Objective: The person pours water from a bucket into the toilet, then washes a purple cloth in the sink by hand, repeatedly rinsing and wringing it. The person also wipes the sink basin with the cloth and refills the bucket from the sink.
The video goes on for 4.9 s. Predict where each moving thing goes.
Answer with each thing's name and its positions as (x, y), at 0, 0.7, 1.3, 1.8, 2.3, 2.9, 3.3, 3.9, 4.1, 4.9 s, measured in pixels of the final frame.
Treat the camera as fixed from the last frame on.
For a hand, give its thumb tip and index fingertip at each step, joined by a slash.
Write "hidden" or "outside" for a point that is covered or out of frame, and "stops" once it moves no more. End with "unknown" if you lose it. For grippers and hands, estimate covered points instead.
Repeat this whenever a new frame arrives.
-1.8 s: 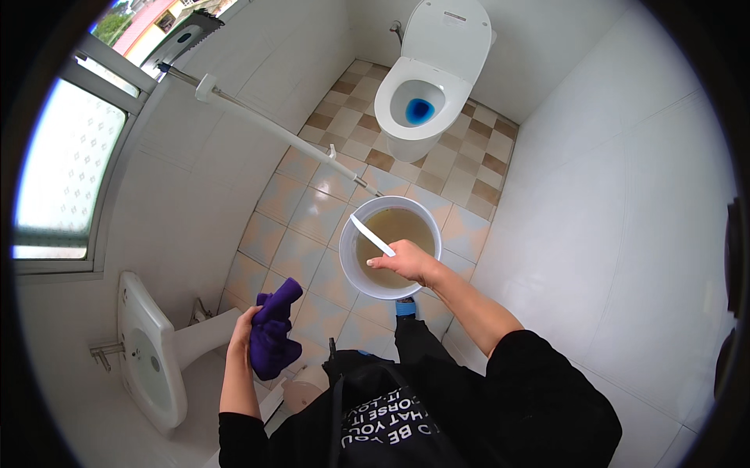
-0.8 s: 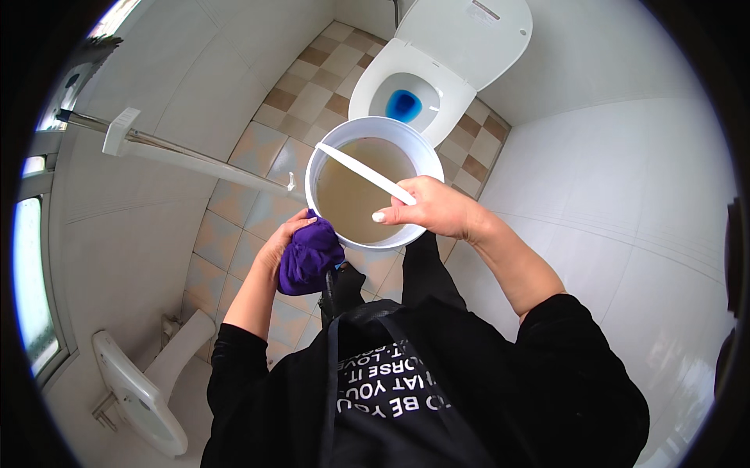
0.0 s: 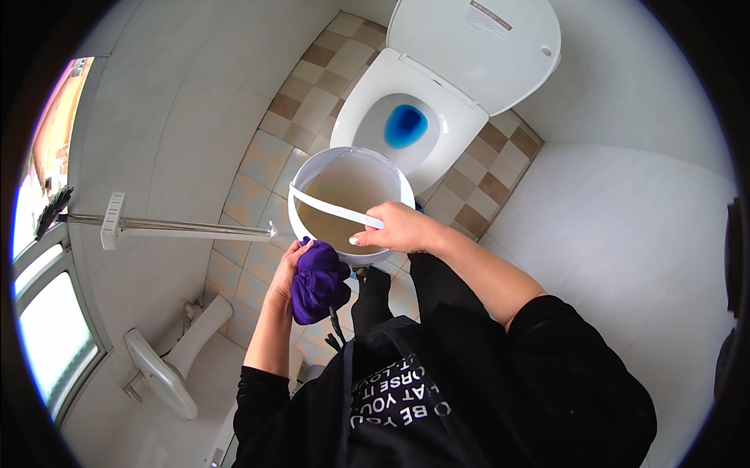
white plastic bucket with colorful label: (350, 205) (356, 199) (359, 197) (366, 198) (368, 203) (368, 204) (368, 205) (354, 194) (351, 193) (327, 166)
purple cloth: (320, 282) (327, 258) (329, 237) (338, 220) (349, 202) (356, 186) (355, 182) (368, 173) (373, 173) (290, 273)
left hand: (312, 241)/(318, 238) (318, 210)/(328, 212) (325, 192)/(339, 194) (336, 172)/(351, 177) (348, 156)/(362, 159) (352, 142)/(366, 147) (351, 139)/(366, 141) (364, 131)/(374, 138) (365, 130)/(374, 137) (275, 232)/(289, 228)
right hand: (355, 243)/(374, 239) (365, 215)/(376, 213) (365, 203)/(371, 196) (367, 198)/(379, 193) (373, 183)/(386, 180) (380, 164)/(391, 165) (382, 159)/(389, 159) (399, 151)/(402, 155) (404, 153)/(405, 157) (301, 221)/(312, 215)

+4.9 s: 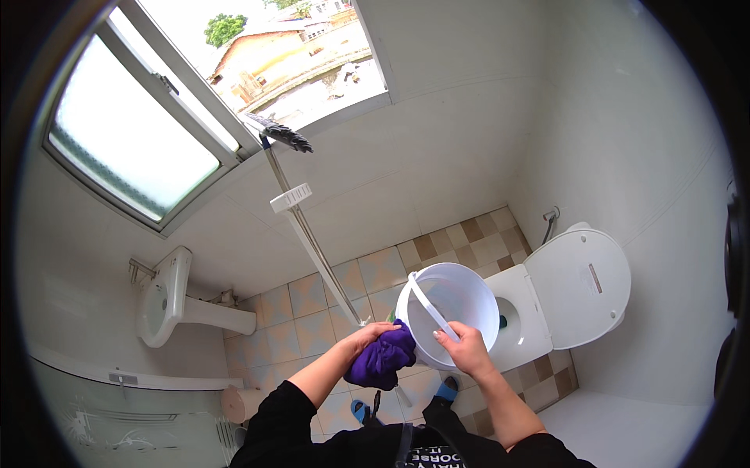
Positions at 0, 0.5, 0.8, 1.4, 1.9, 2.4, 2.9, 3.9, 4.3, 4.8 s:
white plastic bucket with colorful label: (446, 316) (314, 311) (243, 335) (204, 345) (247, 338) (299, 321) stops
purple cloth: (381, 357) (284, 386) (235, 404) (218, 408) (238, 399) (235, 417) (179, 378) (163, 308) (169, 311) (170, 314)
left hand: (398, 327)/(405, 332) (281, 358)/(293, 350) (226, 376)/(238, 372) (209, 384)/(217, 378) (227, 380)/(237, 383) (220, 409)/(231, 406) (158, 381)/(172, 369) (160, 323)/(155, 318) (166, 330)/(159, 324) (164, 328)/(155, 323)
right hand: (436, 335)/(439, 337) (257, 382)/(267, 369) (203, 396)/(212, 386) (189, 392)/(195, 382) (230, 335)/(239, 334) (289, 328)/(297, 321) (245, 344)/(248, 344) (164, 306)/(162, 299) (177, 314)/(178, 306) (173, 315)/(174, 307)

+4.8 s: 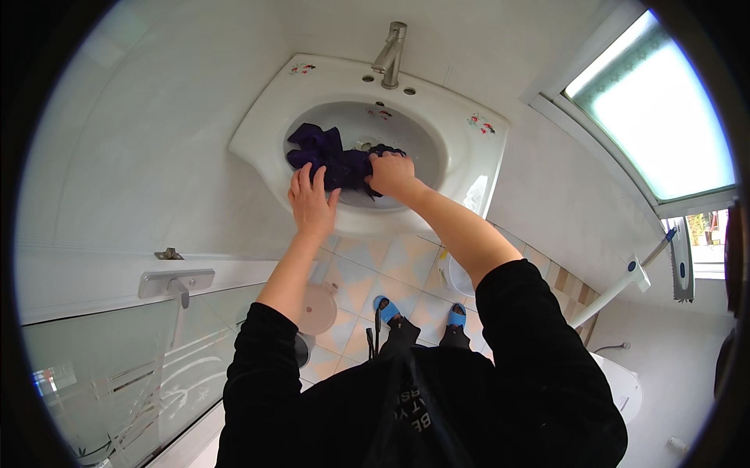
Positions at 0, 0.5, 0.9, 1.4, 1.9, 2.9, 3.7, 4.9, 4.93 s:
white plastic bucket with colorful label: (457, 273) (457, 273) (457, 273) (457, 273) (457, 273) (573, 258) (260, 221) (261, 240) (257, 244)
purple cloth: (354, 167) (377, 164) (377, 164) (377, 164) (377, 164) (377, 164) (377, 164) (329, 31) (315, 22)
left hand: (335, 190)/(321, 168) (275, 244)/(268, 233) (276, 367)/(269, 362) (402, 296)/(393, 277) (433, 238)/(417, 211) (442, 231)/(434, 206) (159, 368)/(156, 311) (123, 247)/(150, 252) (115, 250)/(141, 252)
right hand: (369, 178)/(374, 164) (409, 169)/(409, 157) (444, 177)/(442, 164) (525, 259)/(522, 259) (479, 292)/(487, 294) (600, 283)/(593, 281) (434, 195)/(402, 201) outside outside

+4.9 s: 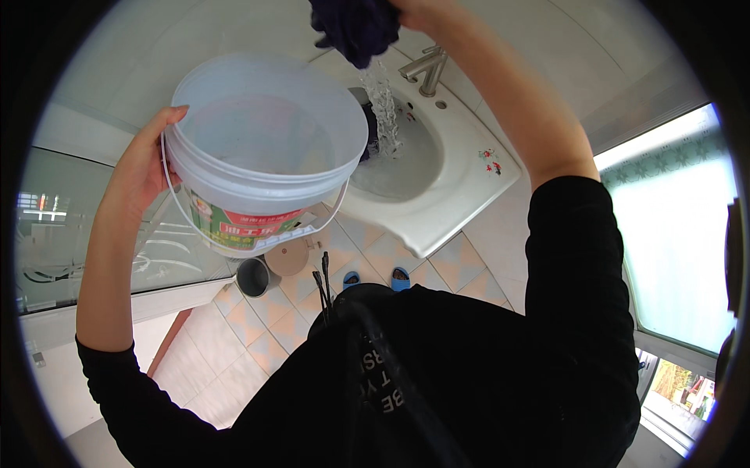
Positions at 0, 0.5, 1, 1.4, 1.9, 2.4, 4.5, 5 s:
white plastic bucket with colorful label: (265, 154) (310, 110) (331, 126) (307, 117) (268, 131) (263, 138) (334, 137) (307, 107)
purple cloth: (355, 26) (346, 32) (335, 39) (325, 47) (393, 107) (397, 149) hidden (110, 150)
left hand: (179, 107)/(192, 117) (192, 48)/(217, 68) (199, 61)/(236, 71) (188, 83)/(215, 99) (172, 122)/(192, 129) (170, 134)/(193, 142) (171, 98)/(186, 97) (180, 115)/(204, 117)

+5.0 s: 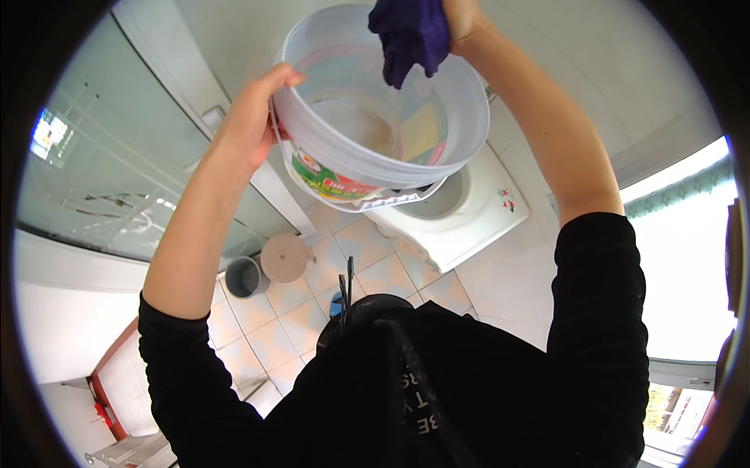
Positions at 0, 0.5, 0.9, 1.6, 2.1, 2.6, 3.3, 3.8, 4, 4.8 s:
white plastic bucket with colorful label: (377, 111) (361, 110) (274, 123) (275, 143) (287, 144) (316, 129) (363, 119) (363, 128) (353, 123) (262, 149)
purple cloth: (410, 35) (504, 27) (465, 122) (462, 169) stops
dark purple cloth: (442, 155) (442, 155) (442, 155) (401, 146) (396, 159) (467, 29) outside (375, 1) outside (399, 143)
left hand: (295, 67)/(303, 82) (244, 87)/(261, 87) (169, 131)/(186, 128) (171, 151)/(190, 148) (192, 132)/(209, 135) (250, 82)/(252, 93) (266, 84)/(280, 89) (259, 94)/(277, 96) (245, 97)/(264, 99) (162, 203)/(182, 179)
right hand: outside outside (430, 103)/(430, 103) (383, 170)/(402, 138) (391, 157)/(396, 145) (439, 15)/(434, 5) outside outside outside (388, 143)/(390, 130)

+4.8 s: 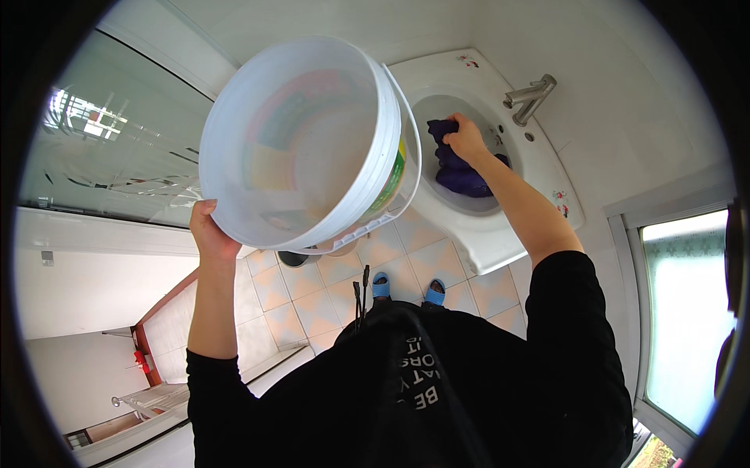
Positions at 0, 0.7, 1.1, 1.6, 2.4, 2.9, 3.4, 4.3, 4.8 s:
white plastic bucket with colorful label: (307, 146) (463, 192) (463, 276) (471, 306) (429, 433) outside outside outside (509, 459)
left hand: (210, 200)/(229, 174) (360, 148)/(383, 144) (431, 210)/(444, 208) (469, 236)/(477, 234) (453, 236)/(455, 232) (343, 182)/(341, 175) (338, 194)/(336, 186) (331, 222)/(328, 214) (303, 255)/(300, 246)
right hand: (442, 136)/(445, 121) (556, 292)/(553, 286) (457, 352)/(461, 334) (437, 383)/(446, 363) (430, 462)/outside outside outside outside outside

